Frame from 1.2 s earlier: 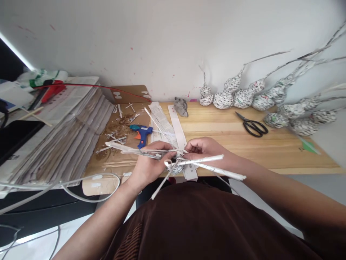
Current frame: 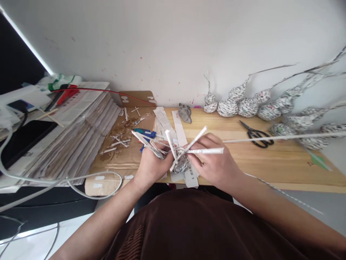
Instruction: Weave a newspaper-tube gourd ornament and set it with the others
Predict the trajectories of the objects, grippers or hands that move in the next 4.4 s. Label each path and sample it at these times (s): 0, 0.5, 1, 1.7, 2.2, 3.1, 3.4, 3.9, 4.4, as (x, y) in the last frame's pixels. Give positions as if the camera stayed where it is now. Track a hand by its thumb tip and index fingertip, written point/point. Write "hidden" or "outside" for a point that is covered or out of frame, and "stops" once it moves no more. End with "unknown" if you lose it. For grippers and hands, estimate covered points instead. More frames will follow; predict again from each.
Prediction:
left hand: (175, 151)/(177, 149) (175, 153)/(179, 151) (176, 155)/(177, 156) (177, 155)/(179, 152) (177, 155)/(181, 153) (176, 158)/(181, 158) stops
right hand: (189, 152)/(184, 152) (188, 152)/(184, 150) (178, 154)/(178, 154) (188, 163)/(181, 165) (189, 156)/(187, 152) (189, 144)/(190, 143) (187, 157)/(183, 151) (187, 173)/(195, 185) (199, 159)/(193, 146)

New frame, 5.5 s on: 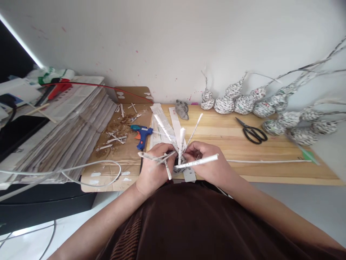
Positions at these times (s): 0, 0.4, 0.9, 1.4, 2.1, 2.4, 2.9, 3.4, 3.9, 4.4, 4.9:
partly woven newspaper-tube gourd with spokes: (179, 163) (179, 165) (175, 162) (178, 156) (178, 148) (177, 151) (175, 150) (176, 152) (177, 157) stops
left hand: (174, 153)/(177, 156) (179, 154)/(181, 155) (174, 141)/(177, 146) (172, 156)/(172, 147) (172, 141)/(178, 135) (181, 154)/(177, 134) (183, 149)/(177, 141) (175, 143)/(177, 137) (173, 156)/(177, 147) (176, 158)/(171, 149) (176, 151)/(170, 144)
right hand: (186, 156)/(185, 157) (188, 157)/(186, 156) (187, 156)/(185, 155) (185, 149)/(186, 148) (180, 146)/(181, 147) (186, 146)/(186, 144) (184, 145)/(184, 143) (185, 143)/(182, 142) (185, 143)/(182, 144) (179, 147)/(179, 145) (186, 143)/(180, 145)

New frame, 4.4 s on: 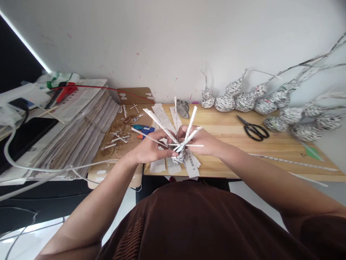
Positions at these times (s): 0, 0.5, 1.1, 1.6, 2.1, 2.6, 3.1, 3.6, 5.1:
partly woven newspaper-tube gourd with spokes: (179, 154) (180, 155) (179, 153) (182, 152) (182, 152) (182, 156) (185, 157) (187, 155) (185, 153)
left hand: (177, 155)/(172, 147) (177, 148)/(171, 142) (171, 143)/(175, 141) (177, 135)/(178, 134) (181, 139)/(178, 138) (178, 148)/(180, 146) (178, 149)/(180, 149) (179, 147)/(180, 148) (177, 143)/(180, 142)
right hand: (180, 145)/(180, 142) (186, 141)/(181, 143) (183, 142)/(180, 143) (184, 141)/(182, 140) (188, 141)/(183, 142) (189, 144)/(185, 144) (194, 147)/(190, 150) (202, 141)/(200, 144) (188, 136)/(188, 135)

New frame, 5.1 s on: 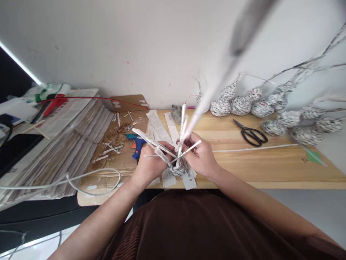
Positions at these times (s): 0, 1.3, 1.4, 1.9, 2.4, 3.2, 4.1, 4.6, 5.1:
partly woven newspaper-tube gourd with spokes: (178, 165) (177, 167) (178, 168) (178, 166) (179, 168) (177, 164) (176, 162) (177, 159) (176, 162)
right hand: (181, 146)/(180, 145) (184, 158)/(179, 158) (185, 158)/(179, 156) (187, 159)/(178, 158) (186, 158)/(183, 157) (184, 155)/(183, 157) (179, 157)/(178, 154) (184, 152)/(184, 153) (187, 147)/(187, 146)

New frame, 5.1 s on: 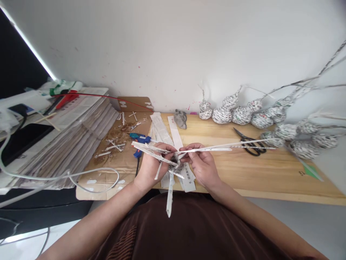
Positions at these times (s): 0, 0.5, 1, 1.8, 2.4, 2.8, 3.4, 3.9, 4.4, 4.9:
partly woven newspaper-tube gourd with spokes: (176, 163) (177, 164) (181, 163) (176, 159) (175, 164) (174, 166) stops
left hand: (171, 153)/(175, 152) (173, 154)/(176, 156) (175, 154)/(179, 153) (175, 166)/(177, 153) (171, 157)/(175, 158) (173, 161)/(175, 159) (173, 168)/(176, 165) (173, 166)/(175, 168) (172, 163)/(175, 165) (170, 163)/(175, 162)
right hand: (189, 149)/(188, 149) (201, 142)/(189, 148) (180, 153)/(182, 154) (185, 157)/(180, 153) (180, 160)/(176, 157) (180, 163)/(176, 159) (179, 166)/(179, 164) (181, 169)/(180, 169) (183, 160)/(180, 158) (180, 173)/(178, 169)

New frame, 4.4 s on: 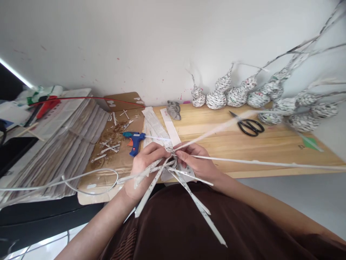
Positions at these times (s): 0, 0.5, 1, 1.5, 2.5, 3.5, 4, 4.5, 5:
left hand: (167, 156)/(170, 158) (165, 156)/(171, 154) (165, 155)/(167, 157) (165, 151)/(169, 153) (164, 152)/(170, 154) (165, 153)/(171, 154) (173, 157)/(176, 155) (170, 154)/(172, 158) (172, 152)/(172, 156)
right hand: (177, 152)/(175, 151) (176, 165)/(174, 161) (175, 157)/(173, 155) (178, 154)/(174, 152) (177, 151)/(182, 151) (179, 158)/(176, 153) (183, 159)/(175, 159) (184, 155)/(181, 158) (185, 153)/(183, 164)

